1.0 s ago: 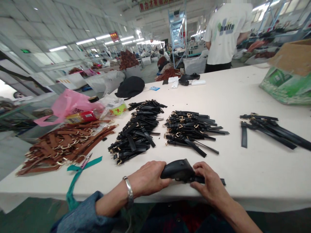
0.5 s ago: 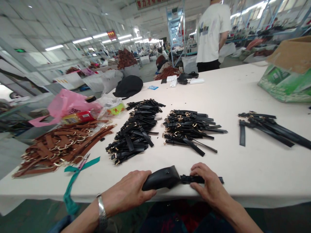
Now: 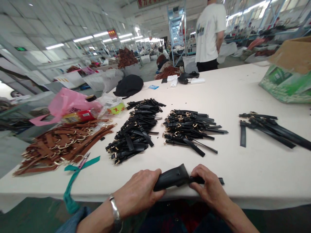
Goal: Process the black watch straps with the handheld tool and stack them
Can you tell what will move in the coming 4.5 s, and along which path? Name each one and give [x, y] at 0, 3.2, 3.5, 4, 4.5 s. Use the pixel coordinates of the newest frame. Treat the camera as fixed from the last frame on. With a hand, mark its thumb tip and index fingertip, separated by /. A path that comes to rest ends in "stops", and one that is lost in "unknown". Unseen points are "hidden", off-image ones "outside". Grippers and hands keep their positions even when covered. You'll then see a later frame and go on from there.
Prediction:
black handheld electric trimmer: [169, 179] [151, 189] [160, 187] [163, 182] [168, 171]
black strap with gold buckle: hidden [196, 175] [203, 177] stops
left hand: [162, 191]/[159, 186] [144, 206]/[143, 191] [153, 202]/[151, 187] [156, 197]/[155, 187] [165, 185]/[160, 179]
right hand: [194, 183]/[193, 181] [197, 179]/[188, 173] stops

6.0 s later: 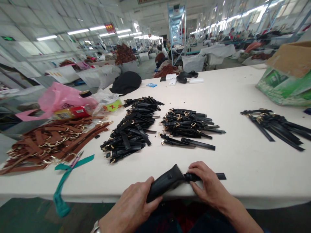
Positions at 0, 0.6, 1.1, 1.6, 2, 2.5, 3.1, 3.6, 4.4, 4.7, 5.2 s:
black handheld electric trimmer: [164, 183] [166, 181] [166, 180] [164, 186] [168, 189] [166, 183] [164, 176] [164, 179] [163, 179] [172, 169] [177, 172]
left hand: [159, 198]/[156, 186] [161, 196]/[156, 185] [161, 195]/[156, 186] [158, 200]/[155, 186] [163, 201]/[159, 195] [161, 197]/[157, 189] [159, 189]/[155, 180] [160, 192]/[156, 184] [158, 193]/[154, 182] [166, 182]/[160, 177] [171, 181]/[168, 175]
right hand: [194, 183]/[187, 175] [195, 182]/[189, 176] [202, 181]/[197, 176] [202, 180]/[194, 177] [199, 178]/[191, 169] [199, 176]/[193, 173] [199, 176]/[195, 175] [198, 178]/[195, 175] [195, 171]/[194, 174] [197, 169]/[194, 171] [198, 167]/[194, 170]

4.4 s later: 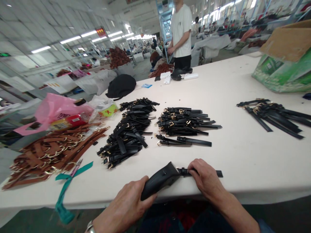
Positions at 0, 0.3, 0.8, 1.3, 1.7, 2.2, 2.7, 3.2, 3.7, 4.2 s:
black handheld electric trimmer: [159, 181] [166, 171] [171, 173] [174, 172] [170, 171] [168, 174] [166, 166] [175, 170] [167, 175] [160, 161]
left hand: [154, 196]/[151, 185] [160, 185]/[155, 180] [164, 183]/[162, 177] [166, 182]/[165, 175] [162, 181]/[161, 174] [160, 183]/[160, 175] [160, 178]/[156, 173] [167, 181]/[165, 176] [158, 187]/[155, 182] [155, 173]/[150, 171]
right hand: [191, 170]/[190, 173] [194, 168]/[191, 170] [194, 166]/[191, 169] [195, 170]/[189, 165] [195, 171]/[191, 172] [196, 171]/[192, 171] [195, 170]/[192, 172] [195, 170]/[192, 170] [195, 171]/[191, 170] [195, 174]/[192, 174]

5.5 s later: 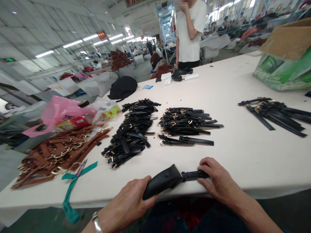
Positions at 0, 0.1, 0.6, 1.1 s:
right hand: [201, 179]/[196, 172] [199, 179]/[195, 174] [188, 179]/[187, 177] [185, 184]/[185, 179]

